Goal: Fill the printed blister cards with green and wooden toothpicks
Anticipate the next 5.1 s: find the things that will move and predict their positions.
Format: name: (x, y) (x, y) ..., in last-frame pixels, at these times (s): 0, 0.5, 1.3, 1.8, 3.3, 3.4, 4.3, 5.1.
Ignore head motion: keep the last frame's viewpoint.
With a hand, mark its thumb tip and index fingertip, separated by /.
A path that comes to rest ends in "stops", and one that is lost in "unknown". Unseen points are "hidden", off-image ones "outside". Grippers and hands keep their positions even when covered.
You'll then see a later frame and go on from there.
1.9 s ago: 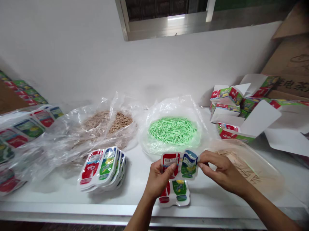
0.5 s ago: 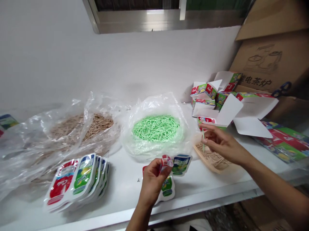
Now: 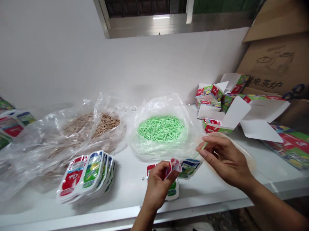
red and green printed blister card: (182, 167) (178, 174) (164, 164) (167, 170) (169, 167) (170, 167) (201, 124) (180, 143)
single green toothpick: (200, 151) (187, 169) (188, 161) (189, 156) hidden hidden hidden hidden
bunch of wooden toothpicks: hidden hidden hidden hidden hidden hidden (206, 147) (193, 160)
left hand: (178, 171)/(176, 170) (179, 170)/(178, 170) (167, 165)/(163, 162) (169, 173)/(168, 175) (169, 168)/(169, 166) (168, 168)/(168, 165) (202, 126)/(201, 126) (177, 144)/(182, 151)
right hand: (202, 154)/(201, 140) (197, 165)/(193, 166) (194, 167)/(189, 167) (202, 156)/(200, 156) (221, 157)/(219, 156) (221, 156)/(219, 155) (209, 148)/(207, 151) (198, 150)/(191, 153)

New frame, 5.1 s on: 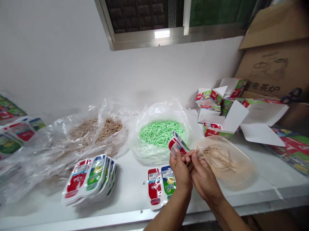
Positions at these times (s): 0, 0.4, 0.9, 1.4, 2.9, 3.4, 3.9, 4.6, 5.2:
red and green printed blister card: (179, 146) (167, 170) (159, 182) (159, 192) (168, 228) (164, 229) outside outside outside
bunch of wooden toothpicks: (191, 163) (185, 166) (171, 176) (170, 183) (158, 180) (158, 182) (159, 187) (158, 190) (154, 192)
left hand: (176, 147)/(182, 155) (167, 169)/(169, 172) (161, 182)/(163, 190) (157, 197)/(162, 189) (163, 190)/(168, 183) (164, 190)/(169, 181) (165, 193)/(173, 186) (165, 198)/(175, 199) (161, 199)/(171, 200)
right hand: (196, 153)/(190, 156) (187, 171)/(191, 177) (178, 181)/(184, 184) (177, 186)/(175, 185) (163, 184)/(162, 186) (161, 182)/(159, 185) (160, 184)/(158, 188) (159, 189)/(159, 194) (156, 190)/(151, 189)

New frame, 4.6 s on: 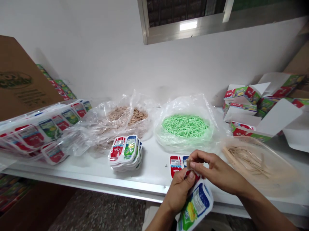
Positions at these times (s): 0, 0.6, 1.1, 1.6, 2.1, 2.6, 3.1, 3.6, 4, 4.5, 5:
red and green printed blister card: (190, 201) (192, 201) (177, 171) (165, 161) (144, 160) (125, 152) (124, 148) stops
red and green printed blister card: (180, 165) (180, 165) (180, 165) (180, 165) (180, 165) (180, 165) (180, 165) (179, 168) (180, 166) (170, 150) (180, 155)
bunch of wooden toothpicks: (189, 166) (186, 165) (169, 156) (155, 164) hidden hidden hidden hidden hidden hidden hidden
left hand: (195, 173)/(204, 177) (192, 171)/(200, 176) (171, 165)/(174, 155) (164, 170)/(158, 151) (138, 159)/(138, 153) (120, 148)/(113, 139) (173, 166)/(165, 164) (172, 160)/(171, 162) (177, 159)/(179, 167) (166, 154)/(170, 150) (183, 154)/(184, 150)
right hand: (191, 164)/(190, 168) (190, 162)/(184, 162) (195, 162)/(189, 161) (180, 157)/(177, 155) (156, 144)/(154, 146) (132, 138)/(134, 138) (173, 140)/(173, 142) (188, 158)/(191, 146) (187, 159)/(187, 162) (184, 159)/(188, 144) (188, 162)/(186, 164)

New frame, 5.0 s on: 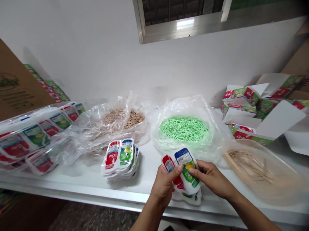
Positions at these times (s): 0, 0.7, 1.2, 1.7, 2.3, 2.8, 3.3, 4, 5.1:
red and green printed blister card: (181, 171) (166, 160) (164, 119) (174, 109) (180, 110) (178, 115) (180, 114) (177, 147) (182, 184)
bunch of green toothpicks: hidden hidden hidden hidden hidden (188, 118) (188, 117) (192, 143) (186, 161)
left hand: (183, 165)/(184, 159) (169, 152)/(169, 152) (165, 118)/(163, 120) (176, 110)/(177, 115) (180, 109)/(180, 113) (174, 113)/(176, 115) (176, 112)/(178, 116) (181, 149)/(178, 153) (187, 169)/(187, 174)
right hand: (189, 173)/(186, 174) (180, 136)/(179, 134) (189, 126)/(189, 127) (193, 126)/(191, 127) (185, 130)/(186, 131) (191, 111)/(191, 116) (186, 118)/(185, 124) (196, 149)/(188, 144) (188, 163)/(193, 168)

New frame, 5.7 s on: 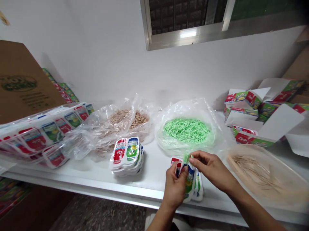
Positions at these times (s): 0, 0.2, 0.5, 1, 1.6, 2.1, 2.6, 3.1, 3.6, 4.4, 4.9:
red and green printed blister card: (186, 179) (186, 180) (188, 181) (186, 180) (187, 180) (189, 181) (190, 183) (184, 174) (175, 163) (186, 164) (197, 161)
left hand: (189, 167)/(189, 170) (190, 168)/(189, 173) (190, 168)/(190, 172) (188, 166)/(187, 171) (190, 167)/(189, 171) (191, 169)/(191, 173) (192, 169)/(191, 173) (189, 166)/(188, 168) (182, 156)/(177, 150) (193, 160)/(185, 151) (200, 161)/(198, 166)
right hand: (190, 160)/(189, 164) (190, 160)/(192, 166) (192, 162)/(196, 167) (193, 161)/(195, 168) (193, 161)/(191, 162) (193, 162)/(194, 165) (194, 159)/(193, 162) (194, 157)/(185, 153) (190, 130)/(192, 133) (213, 150)/(205, 147) unknown

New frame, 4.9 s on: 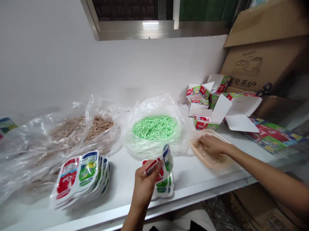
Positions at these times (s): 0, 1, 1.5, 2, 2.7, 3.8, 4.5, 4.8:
red and green printed blister card: (161, 165) (155, 159) (189, 122) (190, 125) (165, 165) (162, 180) (161, 204) (161, 206)
bunch of wooden toothpicks: hidden (202, 140) (199, 134) (204, 134) (178, 149) hidden (152, 171) (150, 169)
left hand: (163, 165)/(163, 170) (158, 155)/(159, 156) (189, 122)/(192, 124) (186, 122)/(189, 124) (164, 158)/(165, 170) (160, 192)/(164, 181) (157, 181)/(161, 183) (154, 180)/(160, 180)

